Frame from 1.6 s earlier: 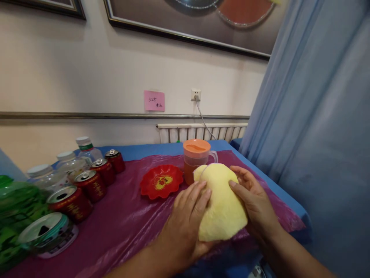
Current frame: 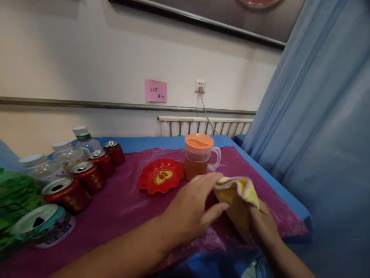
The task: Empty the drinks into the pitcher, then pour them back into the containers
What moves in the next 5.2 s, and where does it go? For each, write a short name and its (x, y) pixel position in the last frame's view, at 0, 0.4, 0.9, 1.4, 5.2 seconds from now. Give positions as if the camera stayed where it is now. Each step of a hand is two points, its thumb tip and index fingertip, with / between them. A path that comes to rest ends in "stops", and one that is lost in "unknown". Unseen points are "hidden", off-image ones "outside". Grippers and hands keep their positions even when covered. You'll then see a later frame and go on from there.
yellow cloth with lilac edging: (238, 201) (243, 191) (204, 216) (217, 219) (210, 208)
left hand: (225, 204)/(226, 180) (215, 190)/(215, 194) (195, 220)/(196, 213) (215, 257)/(221, 217) unknown
right hand: (240, 195)/(231, 190) (249, 194)/(241, 186) (208, 252)/(196, 218) (245, 219)/(242, 209) (236, 115)/(227, 118)

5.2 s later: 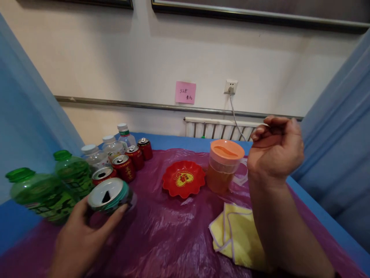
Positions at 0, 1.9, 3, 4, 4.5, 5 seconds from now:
clear pitcher with orange lid: (223, 167) (226, 165) (212, 156) (211, 162) (209, 163) (207, 165)
right hand: (290, 123)/(274, 126) (247, 146)/(244, 154) (230, 131)/(232, 141) (224, 135)/(228, 143) (219, 138)/(226, 148) (216, 140)/(223, 150)

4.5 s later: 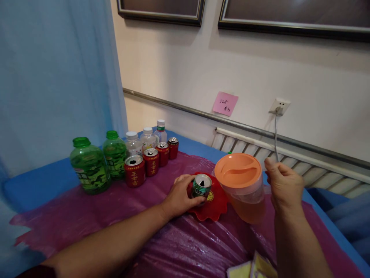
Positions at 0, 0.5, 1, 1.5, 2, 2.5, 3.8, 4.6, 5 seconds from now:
clear pitcher with orange lid: (243, 186) (241, 188) (239, 188) (238, 189) stops
right hand: (265, 160)/(269, 174) (261, 161)/(265, 175) (257, 161)/(262, 176) (255, 162)/(261, 176) (252, 164)/(259, 176) stops

